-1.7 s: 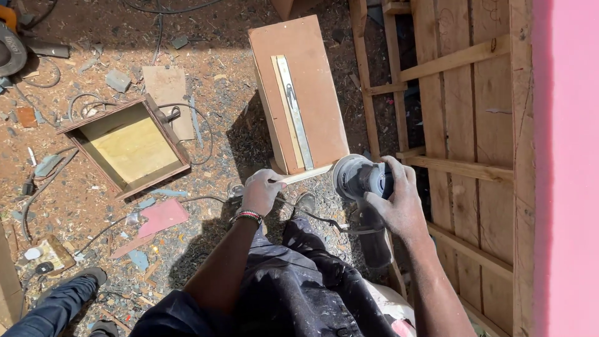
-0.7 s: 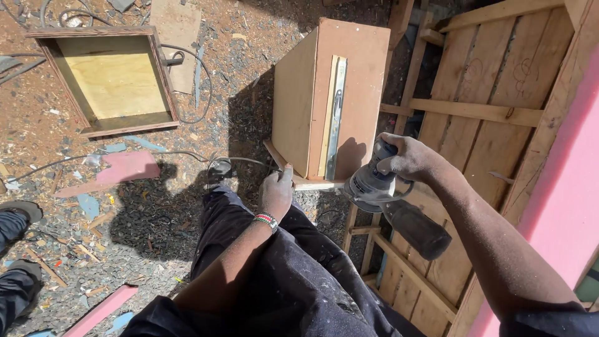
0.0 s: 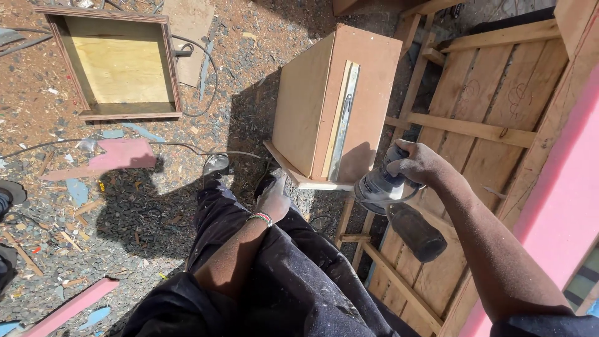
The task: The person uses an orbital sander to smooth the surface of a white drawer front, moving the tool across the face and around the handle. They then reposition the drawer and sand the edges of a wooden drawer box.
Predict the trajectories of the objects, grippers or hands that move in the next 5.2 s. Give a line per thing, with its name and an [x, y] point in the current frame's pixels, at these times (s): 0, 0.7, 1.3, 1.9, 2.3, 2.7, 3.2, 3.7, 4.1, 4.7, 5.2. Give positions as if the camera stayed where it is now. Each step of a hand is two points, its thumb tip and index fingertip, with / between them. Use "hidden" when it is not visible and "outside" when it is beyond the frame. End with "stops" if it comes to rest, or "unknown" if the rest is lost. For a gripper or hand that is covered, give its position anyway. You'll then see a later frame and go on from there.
grey orbital sander with power cord: [385, 183] [357, 180] [337, 176] [360, 179] [328, 163] [320, 159] [375, 179] [355, 188] [314, 191] [388, 199] [322, 192]
left hand: [286, 196]/[286, 175] [274, 156]/[293, 171] [282, 173]/[279, 153] [282, 174]/[293, 172] [276, 175]/[286, 174] [273, 181]/[286, 179] [297, 196]/[301, 210] [280, 197]/[289, 200] [257, 152]/[265, 157] [288, 140]/[295, 157] [270, 135]/[286, 154]
right hand: [392, 173]/[391, 149] [356, 171]/[355, 149] [337, 166]/[338, 144] [359, 170]/[362, 146] [332, 143]/[327, 131] [319, 142]/[314, 131] [379, 170]/[382, 150] [354, 201]/[375, 166] [302, 219]/[321, 179] [380, 213]/[409, 192] [303, 214]/[326, 185]

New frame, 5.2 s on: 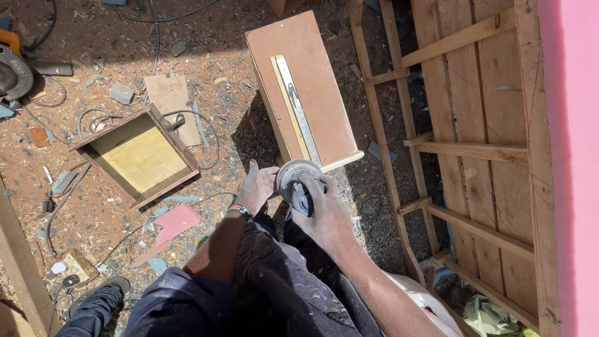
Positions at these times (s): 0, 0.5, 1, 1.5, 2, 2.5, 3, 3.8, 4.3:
grey orbital sander with power cord: [299, 187] [378, 159] [314, 178] [288, 183] [377, 160] [300, 189] [366, 165] [366, 85] [351, 128]
left hand: [253, 158]/[281, 166] [302, 181]/[301, 176] [251, 161]/[270, 166] [248, 165]/[269, 169] [300, 181]/[301, 174] [245, 159]/[279, 164] [301, 171]/[298, 166] [326, 152]/[297, 154] [307, 145]/[284, 146]
right hand: [291, 214]/[300, 179] [377, 167]/[398, 137] [309, 192]/[317, 155] [285, 205]/[289, 164] [375, 174]/[399, 147] [294, 218]/[304, 177] [364, 183]/[385, 150] [381, 101]/[365, 64] [368, 142]/[348, 116]

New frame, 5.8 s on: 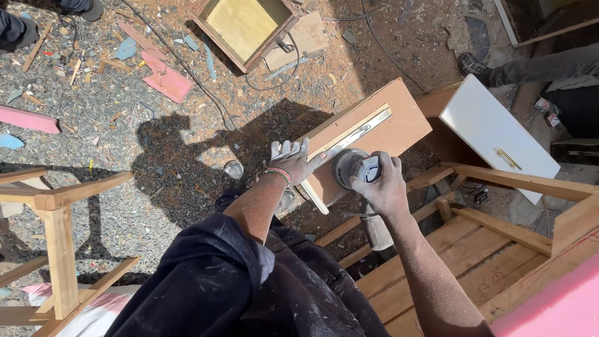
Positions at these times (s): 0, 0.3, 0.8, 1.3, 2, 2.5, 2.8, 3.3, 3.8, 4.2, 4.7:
grey orbital sander with power cord: [359, 171] [373, 172] [362, 181] [362, 178] [338, 186] [372, 173] [416, 149] [372, 179] [398, 167] [414, 145] [348, 188]
left hand: [325, 151]/[304, 138] [323, 150]/[304, 138] [308, 211]/[314, 203] [301, 216]/[299, 219] [304, 173]/[303, 175] [339, 175]/[335, 178] [365, 164]/[363, 169] [343, 190]/[340, 191] [341, 190]/[338, 188] [352, 182]/[351, 183] [322, 195]/[319, 192]
right hand: [352, 182]/[370, 158] [364, 178]/[387, 159] [353, 183]/[381, 168] [358, 178]/[383, 169] [334, 206]/[347, 177] [366, 189]/[382, 165] [408, 155]/[430, 134] [366, 200]/[375, 170] [392, 182]/[406, 157] [410, 152]/[425, 129] [344, 208]/[350, 179]

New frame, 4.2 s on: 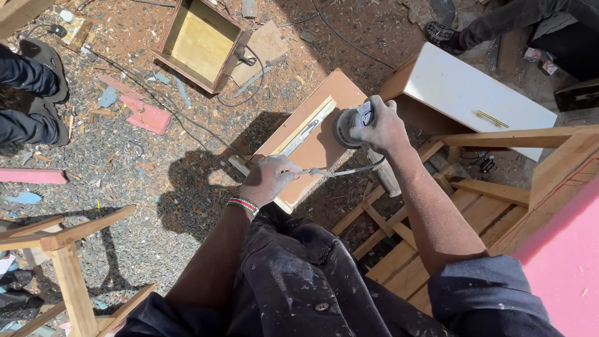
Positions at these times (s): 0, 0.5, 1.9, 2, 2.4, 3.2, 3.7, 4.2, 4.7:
grey orbital sander with power cord: [357, 125] [294, 180] [301, 179] [296, 188] [328, 158] [308, 178] [369, 123] [335, 147] [287, 177]
left hand: [297, 174]/[299, 176] [271, 192]/[271, 190] [278, 188]/[281, 191] [279, 190]/[280, 193] [294, 186]/[294, 188] [282, 186]/[285, 189] [303, 169]/[307, 170] [281, 179]/[286, 178] [263, 180]/[268, 181]
right hand: [353, 134]/[365, 107] [292, 201]/[296, 171] [300, 201]/[303, 170] [295, 210]/[295, 178] [323, 175]/[335, 147] [301, 199]/[308, 167] [359, 125]/[382, 101] [327, 154]/[341, 130] [274, 194]/[281, 166]

